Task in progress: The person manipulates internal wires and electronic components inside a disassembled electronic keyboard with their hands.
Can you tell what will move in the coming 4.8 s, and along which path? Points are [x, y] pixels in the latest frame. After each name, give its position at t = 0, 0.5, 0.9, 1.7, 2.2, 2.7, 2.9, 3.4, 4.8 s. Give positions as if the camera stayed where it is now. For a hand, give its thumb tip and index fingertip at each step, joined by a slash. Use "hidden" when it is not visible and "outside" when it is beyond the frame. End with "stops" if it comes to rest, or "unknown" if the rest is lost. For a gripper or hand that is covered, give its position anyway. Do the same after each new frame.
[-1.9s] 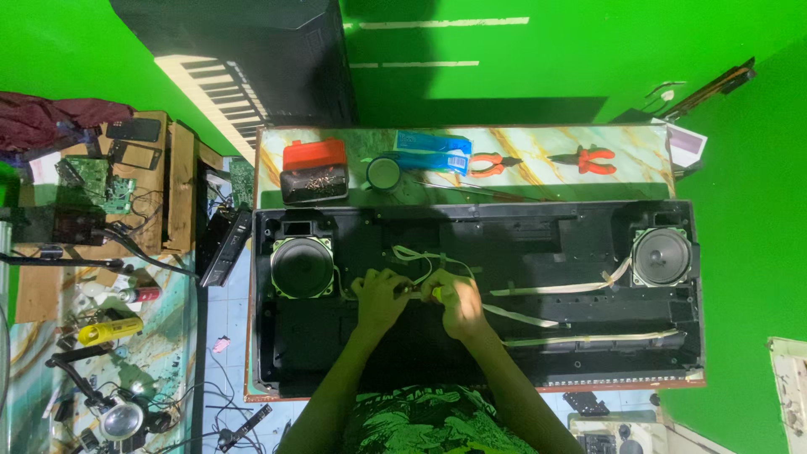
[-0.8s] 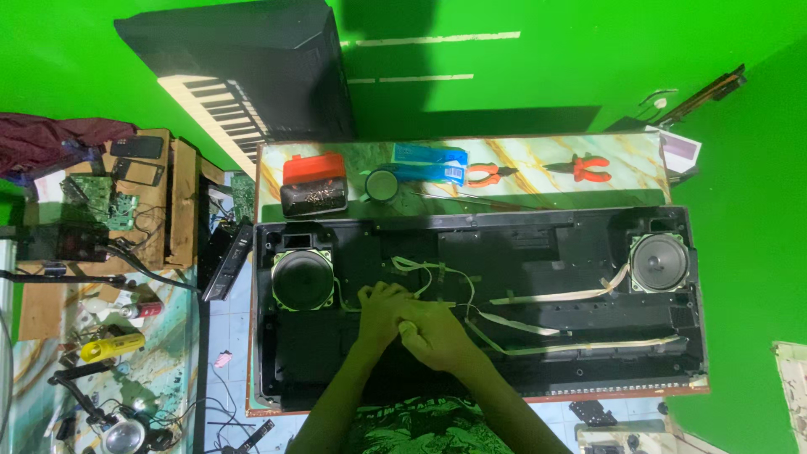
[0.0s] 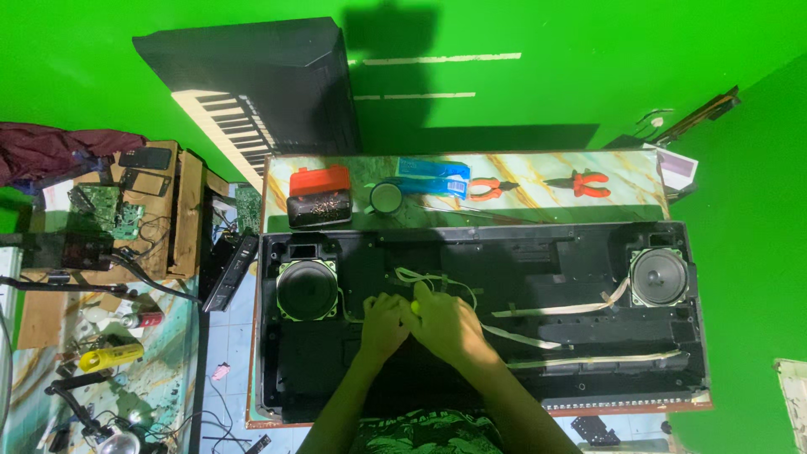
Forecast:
right hand: [413, 313]/[423, 304] [420, 308]/[426, 304] [409, 314]/[422, 308] [415, 315]/[425, 310] [409, 311]/[424, 307] [416, 320]/[421, 307] [410, 311]/[411, 297] [416, 311]/[424, 306] [413, 314]/[412, 289]

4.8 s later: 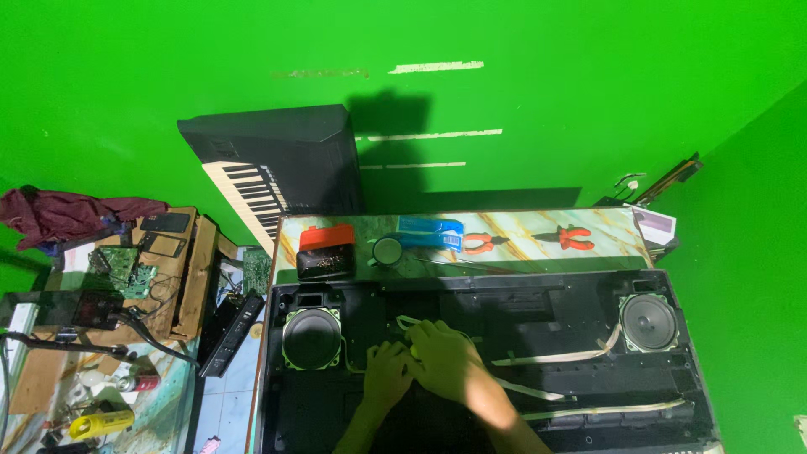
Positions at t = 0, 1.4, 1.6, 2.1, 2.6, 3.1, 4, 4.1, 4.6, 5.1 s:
right hand: [412, 357]/[412, 334] [407, 349]/[412, 331] [406, 350]/[417, 334] [414, 353]/[419, 345] [411, 352]/[416, 335] [413, 343]/[422, 330] [414, 344]/[424, 329] [416, 340]/[427, 328] [412, 350]/[423, 333] [411, 340]/[425, 331]

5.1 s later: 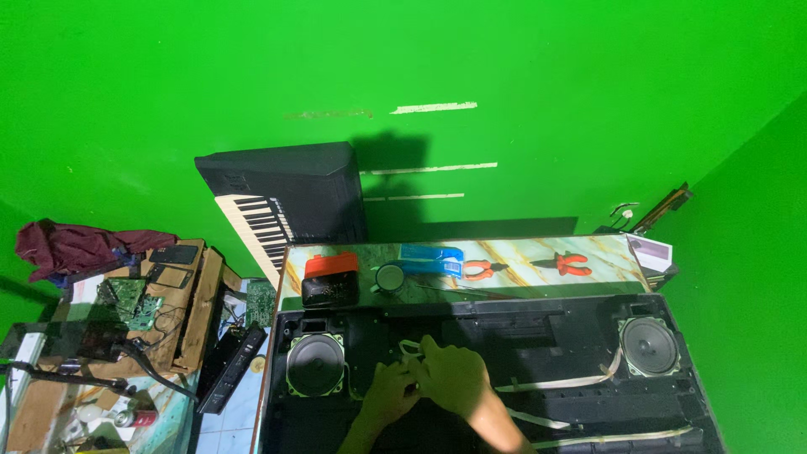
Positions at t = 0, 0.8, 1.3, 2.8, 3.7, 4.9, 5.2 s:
right hand: [415, 364]/[429, 355] [419, 363]/[430, 356] [411, 383]/[417, 359] [419, 368]/[424, 352] [421, 366]/[422, 341] [415, 374]/[419, 350] [423, 356]/[428, 355]

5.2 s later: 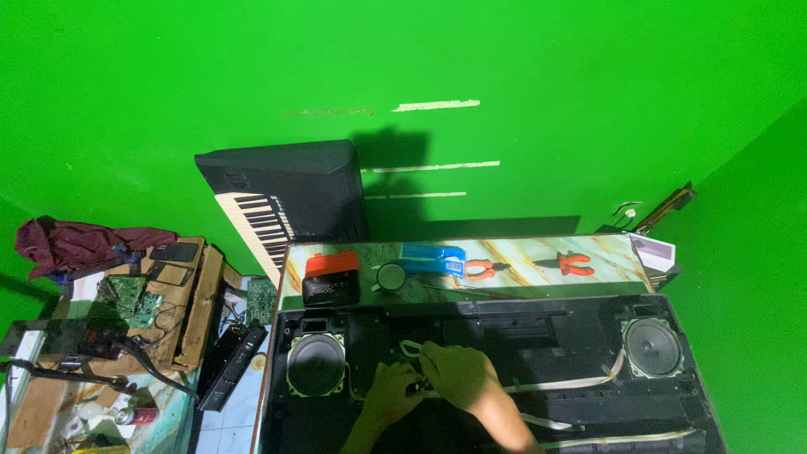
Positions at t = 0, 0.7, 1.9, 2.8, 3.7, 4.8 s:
right hand: [424, 358]/[429, 357] [433, 356]/[442, 354] [429, 386]/[417, 358] [427, 386]/[423, 359] [422, 380]/[425, 355] [423, 372]/[430, 365]

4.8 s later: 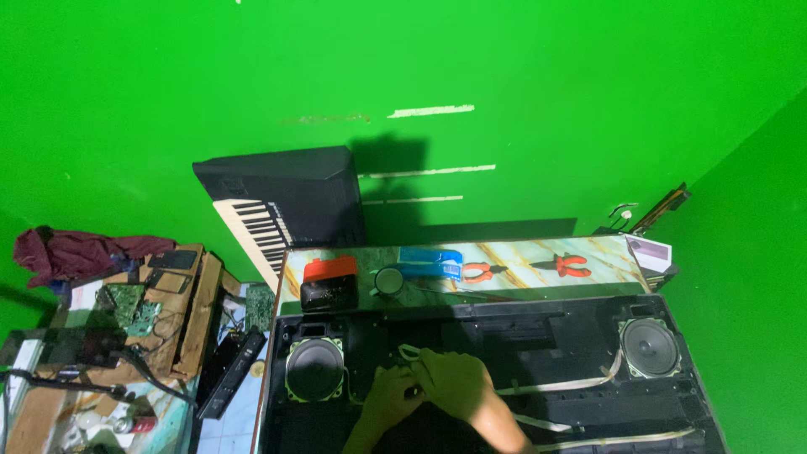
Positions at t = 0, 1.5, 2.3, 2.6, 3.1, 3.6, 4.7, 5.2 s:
screwdriver with red and yellow handle: hidden hidden hidden [420, 368] [419, 369] [419, 369] [413, 363] [447, 398]
left hand: [428, 398]/[423, 386] [424, 394]/[420, 382] [422, 394]/[421, 381] [423, 394]/[419, 385] [423, 393]/[417, 382] [421, 395]/[419, 386] [416, 387]/[416, 376] [386, 394]/[384, 386]
right hand: [422, 374]/[428, 367] [414, 368]/[420, 357] [412, 373]/[422, 354] [412, 378]/[425, 357] [414, 375]/[427, 366] [412, 378]/[422, 356] [412, 376]/[409, 349] [468, 399]/[470, 387]

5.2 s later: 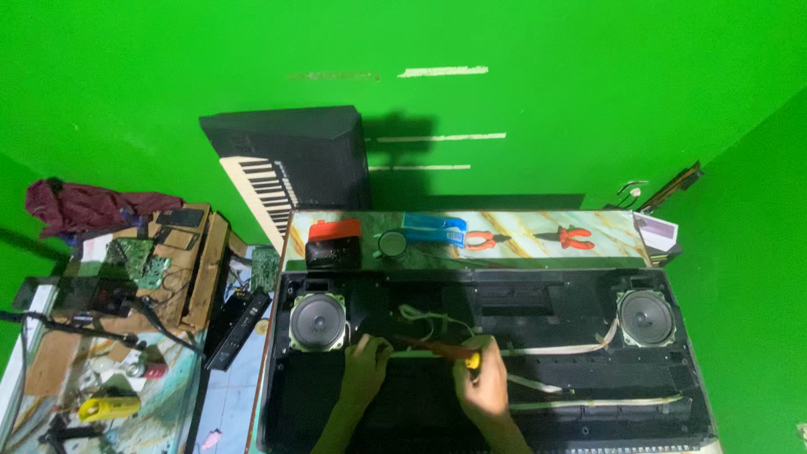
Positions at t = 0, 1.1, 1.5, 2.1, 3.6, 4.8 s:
screwdriver with red and yellow handle: [444, 349] [419, 389] [420, 390] [420, 390] [420, 390] hidden
left hand: [386, 349]/[385, 343] [417, 424]/[413, 418] [414, 423]/[410, 418] [408, 426]/[407, 419] [339, 354]/[344, 354] [327, 254]/[323, 244]
right hand: [464, 353]/[466, 341] [438, 427]/[435, 410] outside/[423, 444] outside/[418, 448] [354, 365]/[352, 352] [348, 260]/[349, 252]

